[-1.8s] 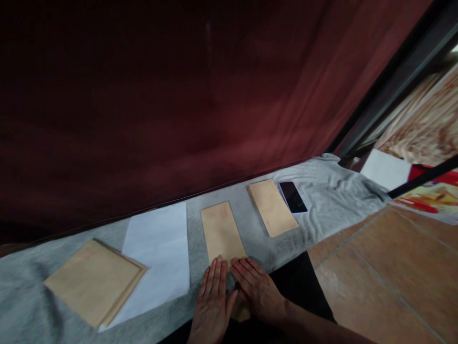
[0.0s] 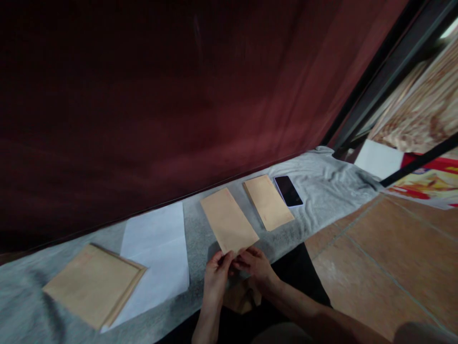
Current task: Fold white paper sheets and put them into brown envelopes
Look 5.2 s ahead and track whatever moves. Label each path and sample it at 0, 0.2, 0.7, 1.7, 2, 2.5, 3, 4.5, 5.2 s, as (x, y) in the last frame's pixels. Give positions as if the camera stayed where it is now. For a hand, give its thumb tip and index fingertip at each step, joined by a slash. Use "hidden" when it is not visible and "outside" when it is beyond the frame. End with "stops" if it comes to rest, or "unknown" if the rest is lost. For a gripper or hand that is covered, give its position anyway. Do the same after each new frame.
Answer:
left hand: (236, 251)/(235, 253) (232, 253)/(230, 260) (221, 253)/(220, 257) (237, 232)/(237, 216) (238, 241)/(240, 224) (247, 273)/(244, 245) (250, 278)/(242, 254) stops

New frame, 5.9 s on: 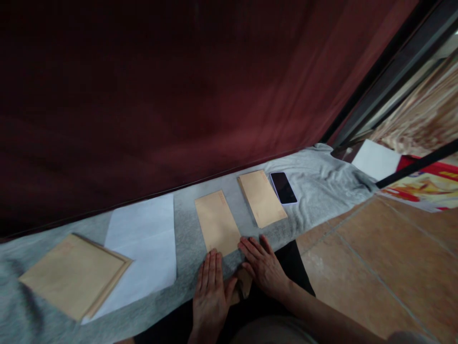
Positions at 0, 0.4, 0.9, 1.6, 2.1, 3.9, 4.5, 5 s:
brown envelope: (218, 223) (218, 222) (217, 221) (218, 221) (218, 221) (211, 215) (214, 226) (214, 221)
left hand: (232, 277)/(221, 257) (227, 272)/(221, 252) (232, 236)/(229, 218) (233, 214)/(227, 201) (235, 240)/(235, 221) (213, 253)/(214, 245) (221, 250)/(219, 252) (215, 251)/(216, 260)
right hand: (244, 265)/(237, 246) (236, 272)/(228, 254) (237, 272)/(228, 254) (240, 268)/(228, 254) (239, 272)/(229, 256) (236, 240)/(232, 228) (226, 250)/(230, 257) (241, 240)/(239, 238)

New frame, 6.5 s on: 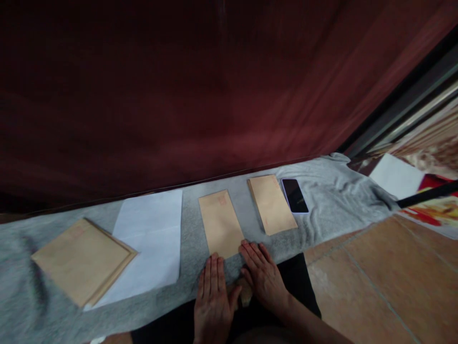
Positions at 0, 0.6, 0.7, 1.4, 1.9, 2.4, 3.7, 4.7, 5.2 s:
brown envelope: (220, 224) (221, 224) (221, 223) (219, 225) (228, 215) (221, 227) stops
left hand: (237, 285)/(224, 261) (221, 280)/(220, 259) (219, 278)/(219, 260) (220, 254)/(208, 240) (229, 253)/(226, 242) (234, 261)/(228, 257) (249, 274)/(242, 246) (243, 282)/(234, 251) (233, 282)/(220, 257)
right hand: (244, 268)/(239, 249) (236, 276)/(228, 256) (238, 274)/(231, 255) (237, 265)/(229, 247) (245, 241)/(239, 240) (244, 246)/(243, 247) (245, 277)/(235, 257) (250, 272)/(242, 252) (248, 265)/(241, 247)

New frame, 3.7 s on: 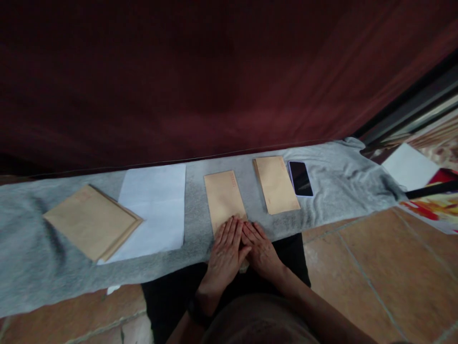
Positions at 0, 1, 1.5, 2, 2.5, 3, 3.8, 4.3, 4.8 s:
left hand: (248, 245)/(244, 221) (243, 252)/(235, 225) (233, 251)/(222, 229) (233, 248)/(223, 226) (233, 246)/(229, 225) (234, 246)/(229, 225) (234, 245)/(233, 226) (235, 245)/(232, 226) (229, 251)/(222, 231)
right hand: (244, 248)/(236, 230) (250, 244)/(243, 226) (249, 238)/(243, 222) (234, 221)/(233, 205) (224, 193)/(229, 178) (217, 185)/(223, 172) (220, 193)/(229, 178) (232, 229)/(233, 210) (247, 241)/(243, 225)

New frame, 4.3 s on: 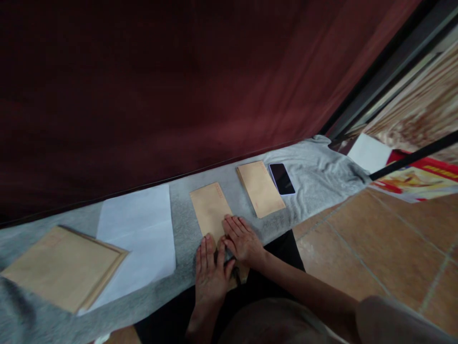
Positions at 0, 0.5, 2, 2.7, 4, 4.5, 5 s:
brown envelope: (213, 214) (214, 216) (260, 189) stops
white paper sheet: (135, 240) (135, 240) (135, 240) (132, 243) (199, 233) (212, 225) (214, 219)
left hand: (230, 258)/(224, 239) (225, 266)/(215, 246) (231, 263)/(227, 244) (182, 262)/(161, 251) (234, 254)/(234, 252) (207, 257)/(202, 243) (212, 251)/(208, 237)
right hand: (225, 242)/(223, 223) (242, 251)/(235, 236) (283, 203)/(281, 201) (253, 225)/(245, 220) (230, 229)/(225, 228) (241, 222)/(238, 210) (243, 219)/(240, 207)

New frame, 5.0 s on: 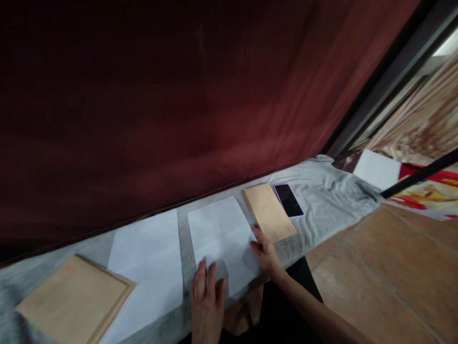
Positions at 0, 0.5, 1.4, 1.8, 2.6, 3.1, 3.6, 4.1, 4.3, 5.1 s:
white paper sheet: (223, 246) (223, 245) (222, 243) (222, 244) (222, 243) (223, 243) (223, 246) (226, 265) (226, 263) (219, 248)
left hand: (221, 282)/(216, 265) (218, 278)/(216, 258) (215, 230)/(212, 217) (210, 227)/(201, 216) (219, 267)/(207, 249) (224, 296)/(220, 273) (209, 305)/(219, 281) (193, 321)/(206, 304) (194, 316)/(208, 302) (200, 280)/(200, 277)
right hand: (252, 245)/(248, 232) (242, 254)/(236, 237) (220, 225)/(219, 213) (220, 216)/(222, 204) (236, 261)/(233, 242) (248, 284)/(242, 258) (257, 281)/(246, 265) (268, 275)/(259, 275) (266, 277)/(259, 273) (251, 248)/(250, 251)

